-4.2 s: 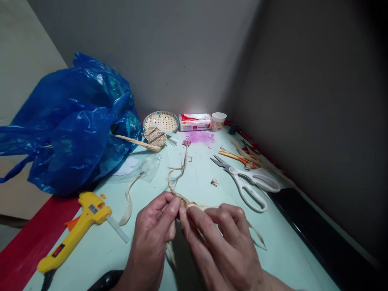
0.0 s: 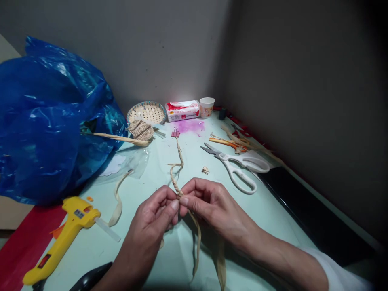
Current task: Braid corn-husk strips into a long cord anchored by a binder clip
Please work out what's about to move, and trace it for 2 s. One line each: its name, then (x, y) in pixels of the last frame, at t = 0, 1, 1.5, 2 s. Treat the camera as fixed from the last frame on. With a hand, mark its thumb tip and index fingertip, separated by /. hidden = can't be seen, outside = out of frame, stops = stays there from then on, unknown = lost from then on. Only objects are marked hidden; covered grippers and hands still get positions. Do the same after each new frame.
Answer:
left hand: (180, 198)/(179, 211) (177, 205)/(173, 198) (182, 198)/(180, 204) (183, 202)/(180, 205)

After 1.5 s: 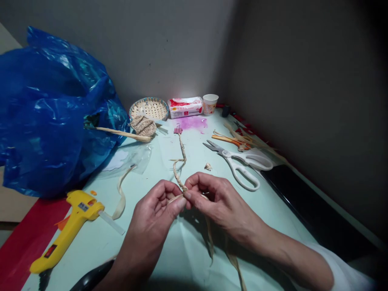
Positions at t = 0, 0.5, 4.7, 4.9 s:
braided corn-husk cord: (179, 181) (178, 185) (196, 192) (168, 156)
right hand: (185, 192)/(186, 200) (186, 194)/(189, 195) (201, 177)/(204, 188) (196, 151)/(197, 162)

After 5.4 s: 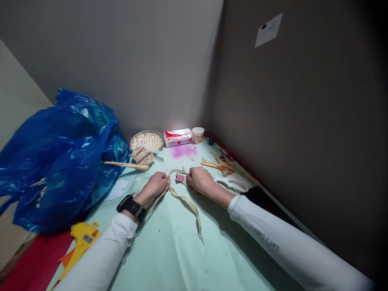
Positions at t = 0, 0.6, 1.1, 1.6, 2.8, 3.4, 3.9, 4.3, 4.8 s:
braided corn-husk cord: (169, 176) (175, 191) (173, 192) (167, 186) (161, 182) (168, 188) (168, 188) (170, 188) (177, 203)
pink binder clip: (181, 178) (180, 180) (185, 176) (181, 173) (176, 162) (185, 184) (183, 183) (182, 178) (178, 189)
left hand: (174, 181)/(173, 178) (181, 199)/(180, 204) (178, 205)/(174, 212) (175, 197)/(169, 203) (171, 191)/(167, 198) (174, 198)/(172, 202) (174, 198)/(172, 203) (174, 198)/(172, 203) (177, 200)/(177, 204)
right hand: (187, 182)/(189, 177) (191, 190)/(196, 192) (200, 176)/(196, 171) (184, 168)/(181, 164) (181, 165)/(172, 163) (186, 188)/(182, 186) (186, 190)/(184, 182) (185, 184)/(182, 182) (180, 182)/(177, 190)

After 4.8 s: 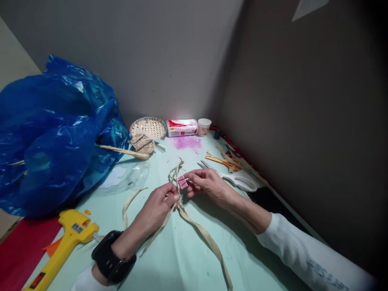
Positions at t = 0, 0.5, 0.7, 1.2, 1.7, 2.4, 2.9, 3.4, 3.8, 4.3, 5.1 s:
braided corn-husk cord: (179, 196) (180, 201) (179, 200) (176, 182) (180, 180) (182, 181) (183, 185) stops
pink binder clip: (182, 183) (181, 184) (179, 184) (177, 168) stops
left hand: (179, 194)/(178, 198) (179, 201)/(181, 205) (179, 201)/(179, 206) (178, 189)/(175, 190) (182, 185)/(180, 188) (186, 190)/(181, 192) (189, 195)/(183, 197) (183, 198)/(181, 202) (182, 195)/(179, 204) (179, 194)/(179, 196) (180, 196)/(179, 201)
right hand: (185, 174)/(180, 183) (185, 177)/(179, 183) (183, 177)/(177, 184) (186, 169)/(179, 166) (186, 167)/(183, 169) (194, 174)/(190, 174) (183, 200)/(183, 201) (183, 201)/(182, 207) (180, 198)/(182, 210) (181, 194)/(182, 206) (182, 198)/(181, 204)

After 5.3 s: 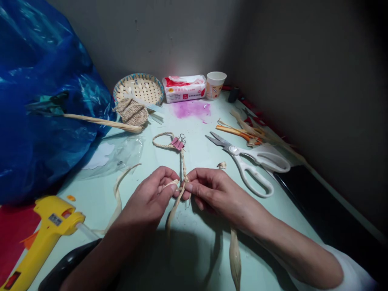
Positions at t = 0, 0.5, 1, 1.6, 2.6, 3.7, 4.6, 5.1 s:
left hand: (183, 182)/(180, 183) (183, 182)/(179, 183) (185, 183)/(180, 183) (189, 185)/(180, 182) (189, 183)/(180, 177) (190, 183)/(182, 182) (189, 183)/(177, 180) (183, 183)/(186, 189)
right hand: (185, 183)/(185, 193) (185, 183)/(183, 190) (182, 184)/(186, 189) (184, 186)/(187, 188) (188, 190)/(185, 192) (188, 191)/(190, 193) (186, 183)/(187, 189) (191, 184)/(192, 189)

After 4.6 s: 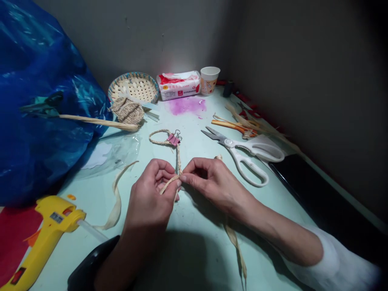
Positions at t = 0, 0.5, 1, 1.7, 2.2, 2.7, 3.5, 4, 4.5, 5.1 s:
braided corn-husk cord: (179, 163) (183, 163) (184, 163) (182, 164) (189, 158) stops
left hand: (184, 176)/(173, 173) (179, 175)/(182, 181) (185, 187)/(191, 191) (194, 210)/(200, 204) (202, 178)/(198, 168) (196, 179)/(198, 193) (189, 172)/(186, 179) (182, 184)/(187, 185) (176, 205)/(195, 187) (198, 172)/(192, 176)
right hand: (182, 176)/(183, 182) (187, 177)/(188, 181) (189, 179)/(189, 181) (184, 175)/(187, 180) (190, 175)/(192, 177) (189, 173)/(190, 181) (190, 175)/(191, 182) (189, 173)/(189, 180) (191, 169)/(194, 176) (192, 174)/(194, 181)

